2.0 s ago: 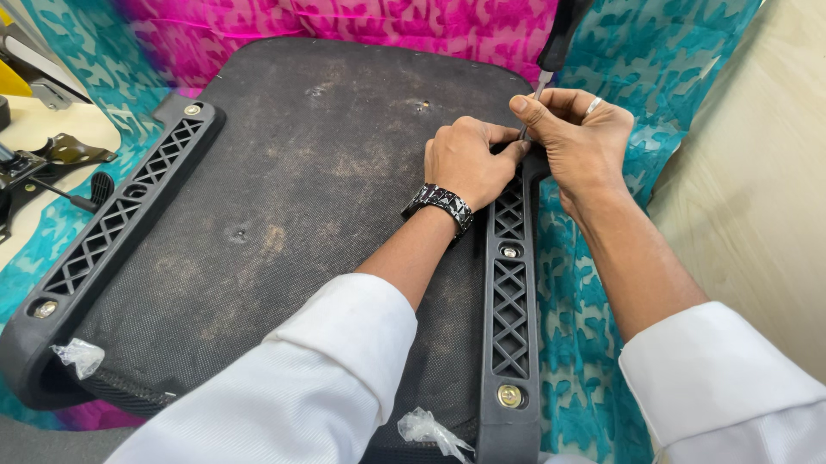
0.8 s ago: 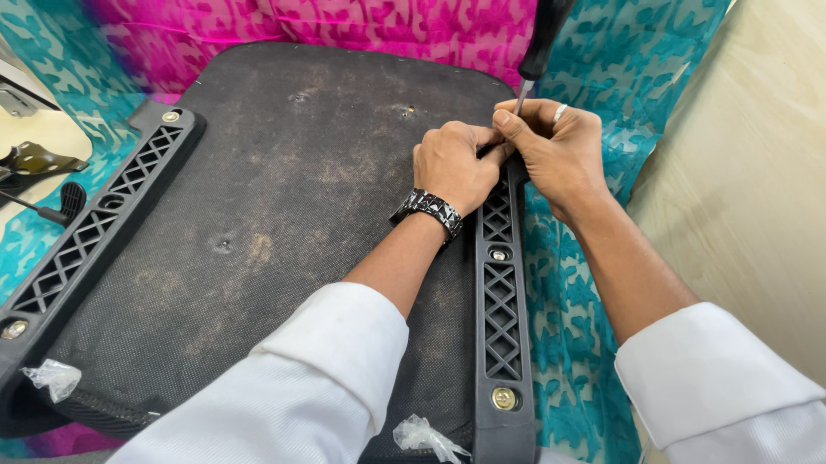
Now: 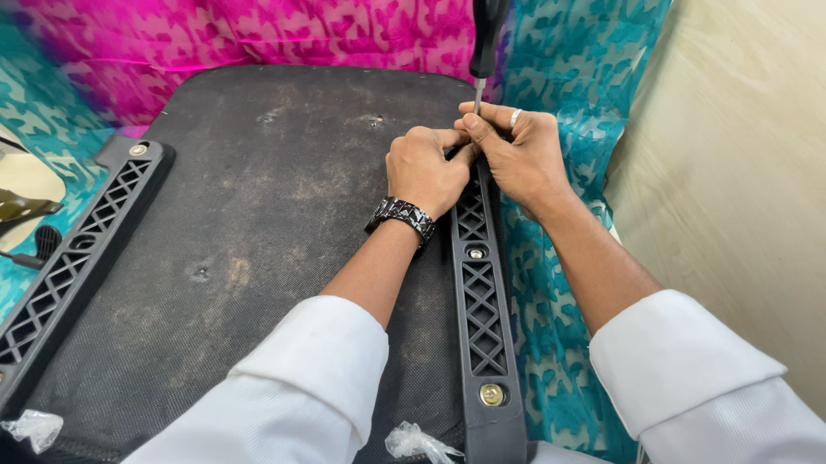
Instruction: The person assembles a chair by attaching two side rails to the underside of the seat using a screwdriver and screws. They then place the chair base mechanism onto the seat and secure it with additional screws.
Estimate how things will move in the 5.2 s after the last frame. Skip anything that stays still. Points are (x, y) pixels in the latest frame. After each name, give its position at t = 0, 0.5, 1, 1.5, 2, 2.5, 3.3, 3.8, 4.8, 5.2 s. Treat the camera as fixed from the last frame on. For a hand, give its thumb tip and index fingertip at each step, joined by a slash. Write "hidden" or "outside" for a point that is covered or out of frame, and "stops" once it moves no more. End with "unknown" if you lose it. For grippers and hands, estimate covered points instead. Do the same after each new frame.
right hand: (467, 119)/(464, 109) (467, 121)/(468, 113) (471, 112)/(474, 102) (464, 115)/(471, 103) (464, 106)/(472, 101) (465, 102)/(463, 104) (476, 94)/(465, 90) (464, 99)/(466, 99) (463, 115)/(466, 112) (465, 115)/(461, 110)

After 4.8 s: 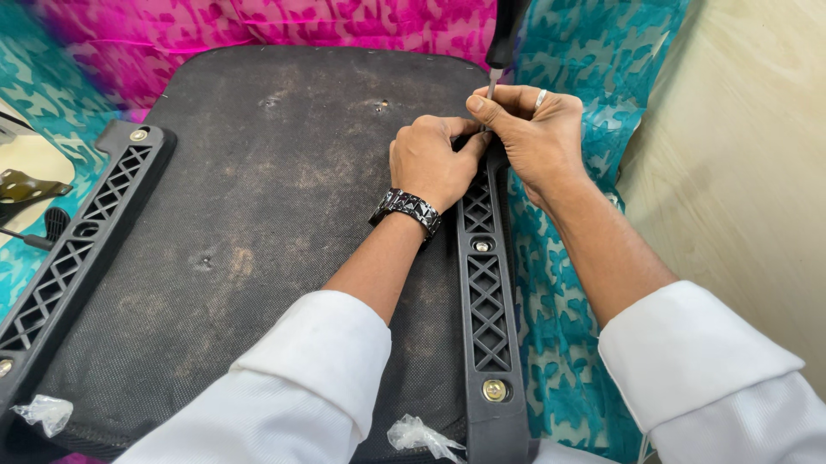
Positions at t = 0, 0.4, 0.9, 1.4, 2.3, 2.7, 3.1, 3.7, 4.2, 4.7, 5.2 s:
right hand: (474, 101)/(478, 98) (478, 101)/(473, 96) (472, 102)/(472, 99) (472, 103)/(479, 100) (475, 104)/(473, 97) (477, 103)/(476, 95) (475, 103)/(482, 100) (480, 99)/(482, 91) (477, 98)/(487, 96) (494, 57)/(490, 53) (484, 57)/(485, 48)

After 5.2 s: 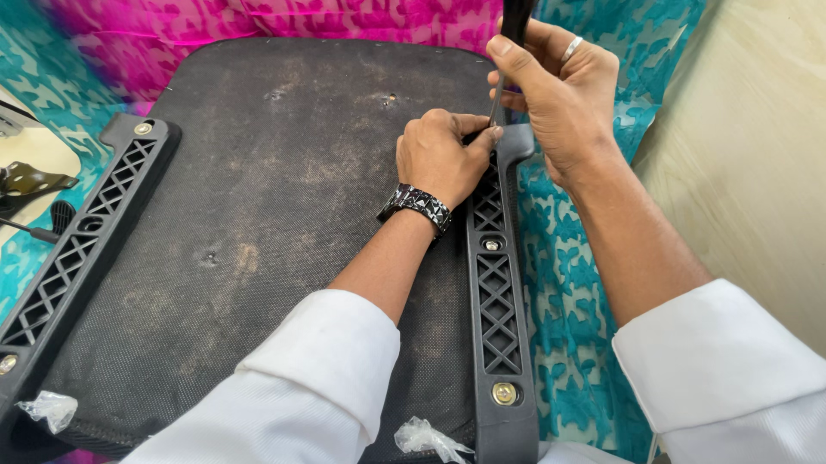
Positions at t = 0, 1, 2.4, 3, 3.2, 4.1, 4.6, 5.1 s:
black-handled screwdriver: (510, 45) (507, 44) (515, 45) (511, 49) (521, 48) (518, 54) (533, 47) (511, 30)
right hand: (498, 47)/(499, 38) (480, 46)/(511, 43) (494, 29)/(502, 16) (482, 32)/outside (494, 33)/(510, 13) (499, 36)/(512, 22) (517, 40)/(529, 15) (499, 28)/outside

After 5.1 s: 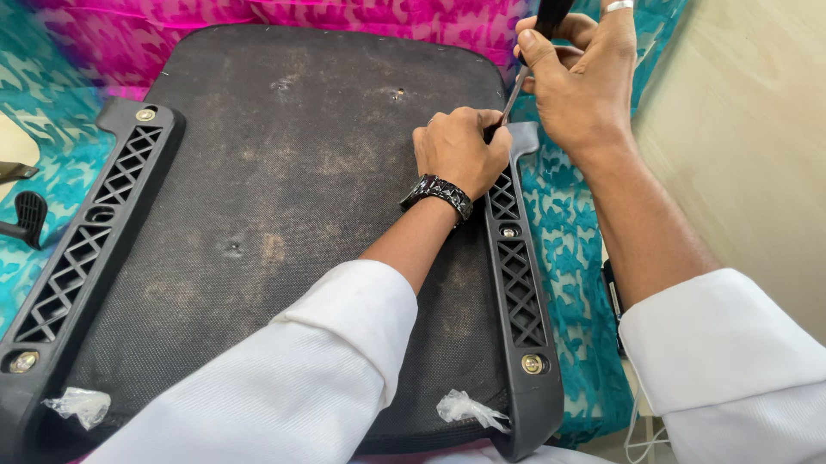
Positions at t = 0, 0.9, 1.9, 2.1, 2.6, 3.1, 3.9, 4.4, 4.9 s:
black-handled screwdriver: (538, 36) (534, 55) (552, 59) (546, 56) (553, 54) (544, 52) (533, 50) stops
left hand: (504, 130)/(499, 116) (506, 126)/(501, 117) (519, 142)/(505, 122) (519, 143)/(506, 123) (520, 143)/(505, 122) (522, 142)/(500, 123) (521, 141)/(495, 122) (515, 139)/(491, 119) (514, 136)/(493, 121)
right hand: (529, 34)/outside (535, 18)/outside (555, 15)/outside (550, 4)/outside outside outside (528, 8)/outside (535, 10)/outside (523, 15)/outside

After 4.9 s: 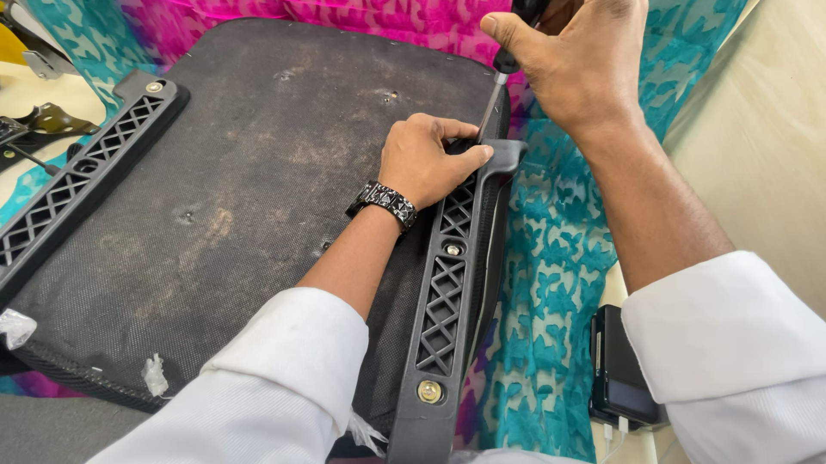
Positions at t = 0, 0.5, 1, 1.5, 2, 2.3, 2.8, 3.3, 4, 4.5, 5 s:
black-handled screwdriver: (506, 63) (499, 67) (510, 64) (506, 66) (511, 64) (509, 63) (497, 60) (576, 220) (513, 247) (547, 240) (546, 75)
left hand: (486, 152)/(473, 133) (487, 154)/(473, 134) (484, 151)/(475, 135) (480, 146)/(474, 133) (476, 145)/(475, 131) (469, 146)/(474, 130) (484, 159)/(477, 131) (491, 182)/(474, 104) (496, 189)/(475, 98) (494, 185)/(466, 99) (491, 180)/(472, 127)
right hand: (495, 24)/(534, 5) (490, 17)/outside (521, 1)/outside outside/(550, 8) outside outside/(535, 7) outside (533, 118)/(544, 160) (502, 152)/(503, 182) (569, 159)/(569, 172) outside/(567, 21)

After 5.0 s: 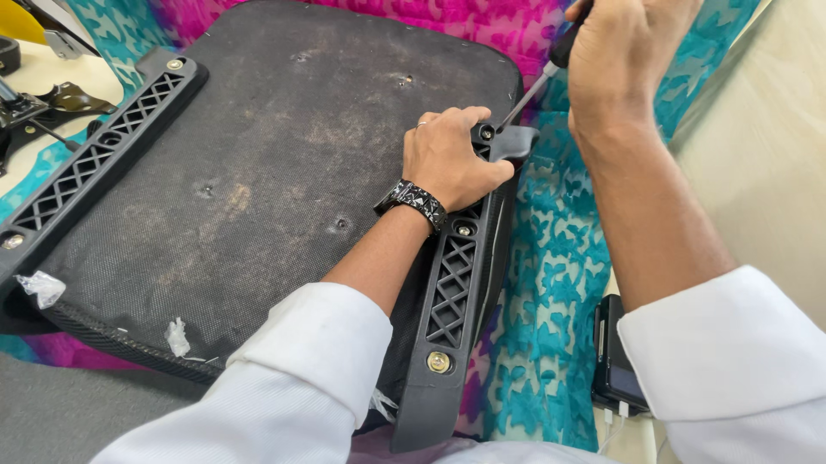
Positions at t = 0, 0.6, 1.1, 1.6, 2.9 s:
black-handled screwdriver: (558, 58) (536, 56) (531, 56) (512, 45) hidden
right hand: outside/(579, 4) outside/(551, 8) outside/(540, 12) outside unknown

